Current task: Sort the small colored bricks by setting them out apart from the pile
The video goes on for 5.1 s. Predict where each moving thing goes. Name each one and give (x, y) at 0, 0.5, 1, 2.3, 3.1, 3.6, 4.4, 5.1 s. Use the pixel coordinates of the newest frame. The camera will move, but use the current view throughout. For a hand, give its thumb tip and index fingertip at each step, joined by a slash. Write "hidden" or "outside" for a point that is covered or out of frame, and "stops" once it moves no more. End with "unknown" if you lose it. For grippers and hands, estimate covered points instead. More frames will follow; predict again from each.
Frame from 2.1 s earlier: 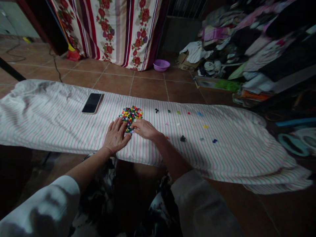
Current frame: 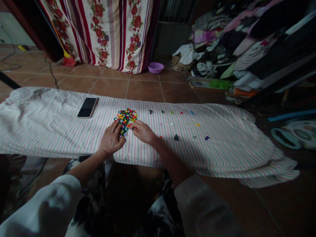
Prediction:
small dark gray brick: (131, 127) (131, 128) (141, 130) (180, 133) (177, 136) stops
right hand: (135, 130)/(129, 130) (135, 131)/(129, 131) (145, 132)/(139, 131) (182, 135)/(178, 131) (182, 141)/(175, 136) (169, 130)/(164, 129) (123, 129)/(121, 132) (122, 133)/(120, 134)

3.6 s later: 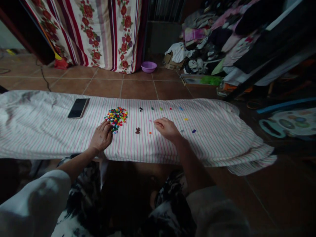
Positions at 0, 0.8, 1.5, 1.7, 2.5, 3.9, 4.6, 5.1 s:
small brown brick: hidden hidden hidden hidden (111, 123) (150, 119) (143, 125) (140, 127)
right hand: (157, 125)/(153, 124) (113, 127)/(112, 129) (112, 131)/(111, 132) (112, 131)/(110, 132) (111, 125)/(111, 124) (150, 118)/(151, 117) (145, 128)/(143, 126) (144, 129)/(140, 129)

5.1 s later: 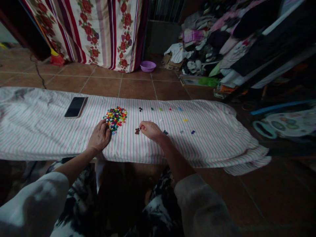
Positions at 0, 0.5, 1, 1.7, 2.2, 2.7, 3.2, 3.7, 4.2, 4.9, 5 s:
small dark blue brick: hidden hidden hidden hidden hidden hidden hidden hidden (111, 122) (168, 120) (181, 123)
left hand: (109, 132)/(111, 131) (110, 132)/(111, 132) (109, 130)/(111, 125) (106, 129)/(108, 124) (106, 129)/(107, 121) (105, 130)/(108, 122) (106, 130)/(108, 124) (108, 131)/(111, 128) (109, 131)/(111, 133) unknown
right hand: (144, 129)/(140, 130) (142, 129)/(138, 130) (142, 129)/(138, 130) (122, 127)/(118, 128) (114, 126)/(112, 127) (112, 124)/(111, 127) (112, 126)/(111, 127) (112, 125)/(110, 125) (113, 124)/(114, 122) (168, 122)/(166, 119) (181, 126)/(180, 123)

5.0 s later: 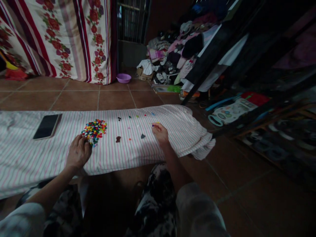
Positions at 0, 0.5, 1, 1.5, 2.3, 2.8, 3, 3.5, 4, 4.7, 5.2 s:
small dark blue brick: (153, 126) (168, 134) (165, 132) stops
small black brick: hidden hidden hidden hidden hidden hidden hidden hidden hidden (115, 119) (121, 117)
left hand: (89, 146)/(90, 146) (91, 151)/(94, 149) (90, 150)/(92, 148) (90, 149)/(92, 148) (90, 148)/(88, 138) (90, 148)/(86, 136) (91, 149)/(89, 137) (90, 147)/(86, 138) stops
right hand: (153, 128)/(152, 125) (169, 136)/(166, 133) (166, 134)/(164, 131) (166, 133)/(163, 130) (148, 130)/(146, 127) (101, 140)/(98, 140) (96, 139)/(94, 141) (94, 139)/(93, 141) (94, 139)/(92, 141) (117, 120)/(113, 120) (125, 118)/(121, 117)

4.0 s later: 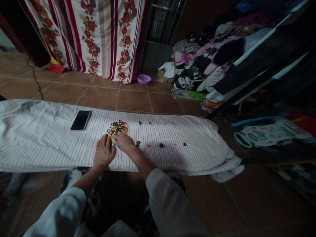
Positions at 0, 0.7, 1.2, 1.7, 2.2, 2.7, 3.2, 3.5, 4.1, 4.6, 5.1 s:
left hand: (113, 146)/(111, 136) (113, 146)/(111, 136) (113, 146)/(111, 136) (113, 146)/(111, 136) (112, 146)/(111, 136) (105, 144)/(107, 134) (108, 151)/(105, 140) (110, 146)/(108, 136) (106, 144)/(106, 137) stops
right hand: (117, 140)/(115, 140) (138, 124)/(134, 123) (145, 123)/(141, 121) (144, 123)/(140, 122) (124, 138)/(121, 137) (120, 149)/(114, 146) (121, 149)/(115, 146) (121, 149)/(114, 146) (118, 140)/(115, 139) (112, 141)/(110, 140) (112, 141)/(110, 141)

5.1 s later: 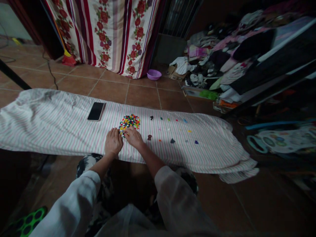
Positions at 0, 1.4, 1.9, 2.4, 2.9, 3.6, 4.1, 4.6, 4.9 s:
small black brick: hidden hidden (150, 132) (154, 126) (156, 121) (153, 118) stops
right hand: (125, 134)/(123, 133) (137, 134)/(133, 132) (150, 134)/(148, 131) unknown

